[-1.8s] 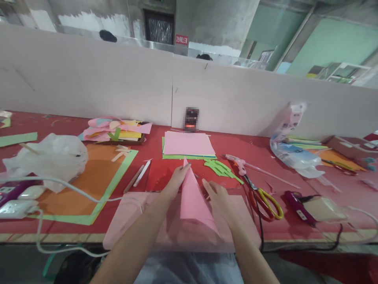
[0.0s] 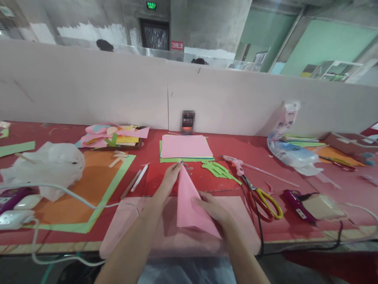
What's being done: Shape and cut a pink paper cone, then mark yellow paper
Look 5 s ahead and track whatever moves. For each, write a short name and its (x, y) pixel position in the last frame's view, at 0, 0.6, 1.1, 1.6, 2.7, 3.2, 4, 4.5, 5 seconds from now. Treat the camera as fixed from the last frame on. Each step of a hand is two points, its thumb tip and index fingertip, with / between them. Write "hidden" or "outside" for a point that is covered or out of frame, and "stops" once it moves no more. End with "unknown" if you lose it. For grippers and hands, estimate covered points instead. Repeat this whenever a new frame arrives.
pink paper cone: (191, 204) (198, 204) (193, 203) (194, 199) (194, 198) (200, 199) stops
left hand: (184, 163)/(187, 165) (177, 159)/(181, 162) (185, 164)/(189, 164) (185, 166)/(183, 160) (189, 168)/(189, 170) (183, 165)/(185, 168) (184, 167)/(185, 169) (184, 168)/(186, 168) (181, 166)/(184, 169)
right hand: (195, 198)/(188, 195) (202, 194)/(196, 193) (198, 192)/(194, 190) unknown

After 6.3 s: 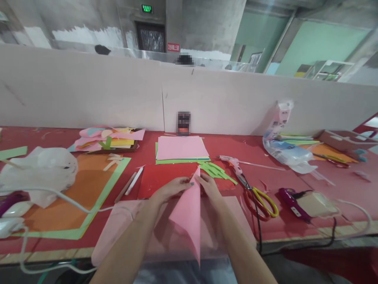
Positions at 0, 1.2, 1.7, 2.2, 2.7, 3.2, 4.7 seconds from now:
pink paper cone: (190, 211) (189, 222) (191, 224) (194, 222) (190, 204) (189, 210) (190, 213)
left hand: (193, 184)/(196, 182) (198, 191)/(200, 189) (196, 182)/(203, 190) (197, 183)/(197, 186) (183, 169)/(180, 176) (181, 167)/(184, 173) (179, 167)/(182, 172)
right hand: (195, 175)/(194, 178) (204, 171)/(197, 171) (204, 171)/(197, 170) (201, 171)/(193, 172) (192, 182)/(193, 187) (190, 185)/(195, 192) (188, 190)/(194, 195)

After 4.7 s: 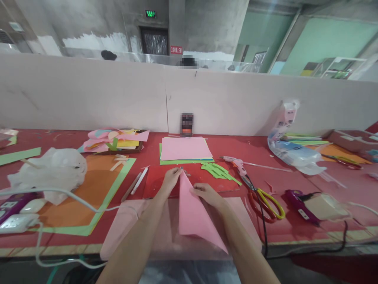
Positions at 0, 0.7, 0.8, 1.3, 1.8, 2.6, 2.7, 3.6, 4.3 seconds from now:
pink paper cone: (194, 213) (193, 214) (193, 214) (192, 212) (192, 212) (190, 208) (190, 208) (189, 223) (196, 226)
left hand: (183, 168)/(186, 172) (186, 171)/(185, 176) (186, 170)/(186, 175) (186, 170)/(187, 175) (186, 169)/(188, 176) (187, 175)/(183, 182) (187, 175)/(183, 182) (196, 183)/(190, 189) (195, 182)/(195, 188)
right hand: (192, 190)/(198, 195) (191, 190)/(198, 195) (191, 190)/(198, 195) (191, 189)/(197, 195) (191, 189)/(197, 195) (193, 188)/(197, 193) (193, 188)/(197, 193) (199, 176)/(197, 182) (199, 176)/(201, 186)

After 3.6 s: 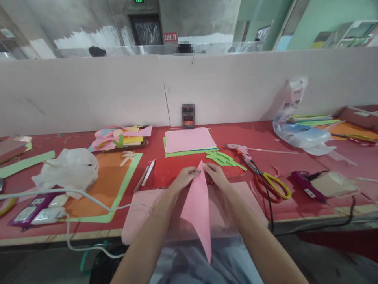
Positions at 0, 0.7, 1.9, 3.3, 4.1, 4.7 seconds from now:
pink paper cone: (198, 207) (204, 209) (211, 207) (204, 189) (203, 188) (204, 199)
left hand: (201, 171)/(196, 177) (201, 170)/(201, 176) (200, 170)/(198, 175) (198, 173)/(198, 164) (194, 176)/(198, 167) (193, 165)/(193, 171)
right hand: (204, 164)/(203, 170) (204, 164)/(206, 173) (203, 165)/(204, 171) (212, 161)/(210, 164) (206, 159)/(207, 165) (199, 169)/(200, 172)

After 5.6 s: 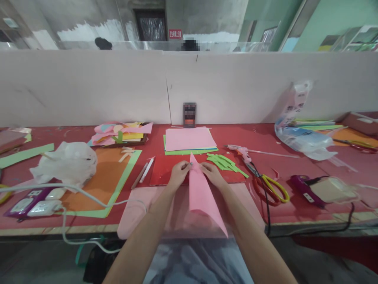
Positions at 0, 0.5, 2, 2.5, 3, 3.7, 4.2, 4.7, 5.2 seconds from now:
pink paper cone: (201, 193) (199, 188) (197, 171) (197, 170) (197, 168) stops
right hand: (199, 166)/(198, 170) (201, 164)/(199, 168) (201, 164)/(201, 166) (202, 165)/(202, 164) (204, 166)/(203, 162) (206, 166)/(203, 161) (206, 166)/(206, 163) stops

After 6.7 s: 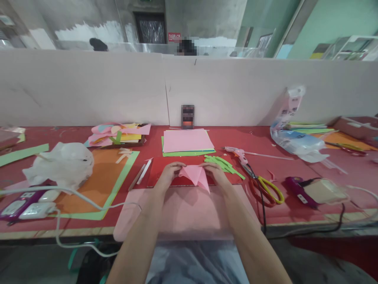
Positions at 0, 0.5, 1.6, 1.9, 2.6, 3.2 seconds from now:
pink paper cone: (194, 174) (193, 177) (193, 166) stops

